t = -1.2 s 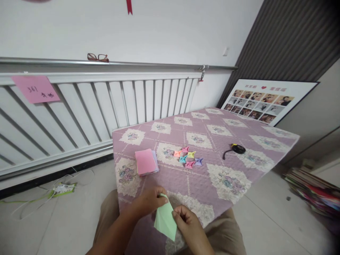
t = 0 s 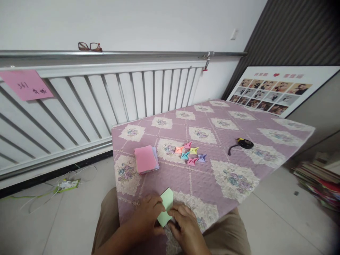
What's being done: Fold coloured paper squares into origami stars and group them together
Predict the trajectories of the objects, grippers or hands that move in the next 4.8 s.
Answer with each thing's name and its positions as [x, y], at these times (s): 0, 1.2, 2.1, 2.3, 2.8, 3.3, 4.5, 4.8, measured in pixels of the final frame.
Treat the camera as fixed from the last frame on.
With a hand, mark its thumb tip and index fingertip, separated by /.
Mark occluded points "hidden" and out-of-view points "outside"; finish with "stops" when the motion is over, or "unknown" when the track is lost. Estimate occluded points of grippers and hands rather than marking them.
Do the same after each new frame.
left hand: [164, 230]/[166, 213] [157, 208]/[156, 211] [154, 206]/[155, 207] [161, 214]/[163, 211] [159, 219]/[163, 212] [158, 215]/[162, 212] [159, 209]/[161, 209] [160, 210]/[162, 210]
right hand: [174, 222]/[166, 215] [171, 210]/[171, 215] [171, 209]/[172, 215] [172, 208]/[172, 214] [173, 221]/[167, 214] [176, 222]/[169, 216] [173, 202]/[170, 201] [169, 204]/[166, 199]

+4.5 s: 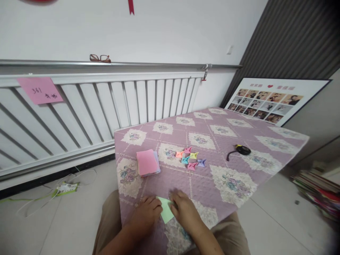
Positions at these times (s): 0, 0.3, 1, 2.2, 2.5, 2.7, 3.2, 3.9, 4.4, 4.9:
left hand: [160, 212]/[162, 212] [161, 213]/[162, 213] [159, 206]/[162, 200] [159, 206]/[159, 208] [157, 208]/[159, 209] [157, 210]/[161, 208] [158, 215]/[162, 210] [159, 216]/[155, 208] [158, 211]/[156, 208] [154, 207]/[155, 211]
right hand: [174, 205]/[171, 204] [170, 206]/[167, 202] [171, 207]/[170, 205] [175, 210]/[176, 215] [177, 212]/[175, 214] [181, 217]/[175, 213] [167, 224]/[162, 210] [172, 225]/[169, 208] [177, 216]/[171, 209] [177, 211]/[180, 221]

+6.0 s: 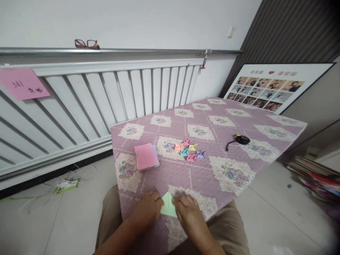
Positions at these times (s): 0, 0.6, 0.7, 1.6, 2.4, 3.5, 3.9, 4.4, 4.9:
left hand: [161, 208]/[162, 209] [161, 209]/[161, 209] [161, 207]/[161, 209] [156, 201]/[156, 206] [157, 199]/[155, 204] [164, 212]/[163, 209] [154, 210]/[159, 205] [151, 210]/[156, 204] [151, 209]/[156, 205]
right hand: [177, 206]/[173, 206] [176, 217]/[171, 206] [176, 215]/[171, 205] [177, 202]/[178, 207] [177, 200]/[180, 209] [178, 218]/[167, 206] [173, 217]/[165, 209] [186, 218]/[180, 208] [173, 202]/[173, 192]

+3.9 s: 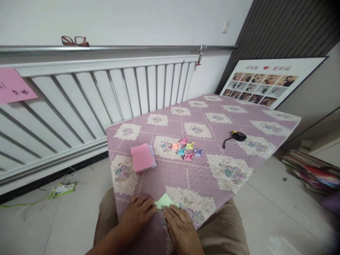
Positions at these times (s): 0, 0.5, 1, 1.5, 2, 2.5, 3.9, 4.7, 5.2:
light green origami paper: [165, 202] [165, 203] [164, 202] [167, 200] [168, 201] [170, 205] [170, 214] [168, 217] [170, 218]
left hand: [151, 213]/[156, 207] [149, 212]/[153, 207] [148, 211]/[153, 207] [161, 202]/[161, 194] [161, 204]/[162, 198] [161, 207]/[163, 206] [172, 212]/[175, 216] [168, 201]/[170, 220] [171, 206]/[176, 222]
right hand: [170, 220]/[162, 211] [183, 220]/[177, 209] [171, 203]/[171, 193] [172, 204]/[171, 196] [174, 205]/[172, 195] [174, 207]/[171, 200] [177, 214]/[177, 209] [178, 215]/[173, 215] [177, 213]/[176, 225]

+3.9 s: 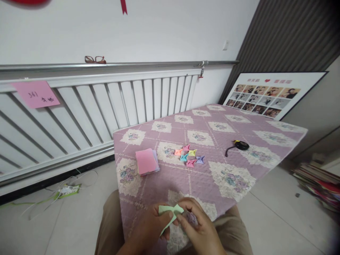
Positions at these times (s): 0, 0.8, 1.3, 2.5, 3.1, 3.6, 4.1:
light green origami paper: [171, 213] [169, 215] [171, 215] [172, 213] [165, 197] stops
left hand: [174, 211]/[176, 217] [170, 200]/[171, 218] [172, 204]/[177, 220] [172, 210]/[175, 218] unknown
right hand: [178, 213]/[177, 208] [178, 213]/[174, 213] [178, 211]/[177, 222] [177, 208]/[179, 220] [180, 201]/[179, 212] [184, 201]/[179, 208] [176, 210]/[176, 218]

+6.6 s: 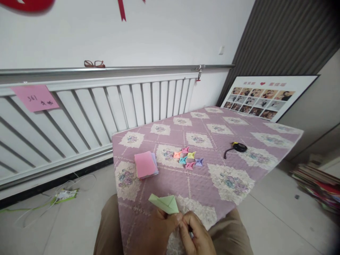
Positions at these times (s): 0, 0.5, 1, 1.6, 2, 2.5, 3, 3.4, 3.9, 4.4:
light green origami paper: [167, 205] [177, 223] [180, 227] [175, 231] [179, 229] [179, 214] [174, 209] [173, 208] [173, 212] [175, 209]
right hand: [177, 220]/[180, 233] [177, 214]/[175, 206] [183, 207]/[184, 220] [177, 211]/[177, 216] [178, 212]/[182, 214] [179, 216]/[176, 210] [179, 216]/[175, 211] [177, 217]/[173, 215] [175, 218]/[173, 219] [176, 215]/[175, 218]

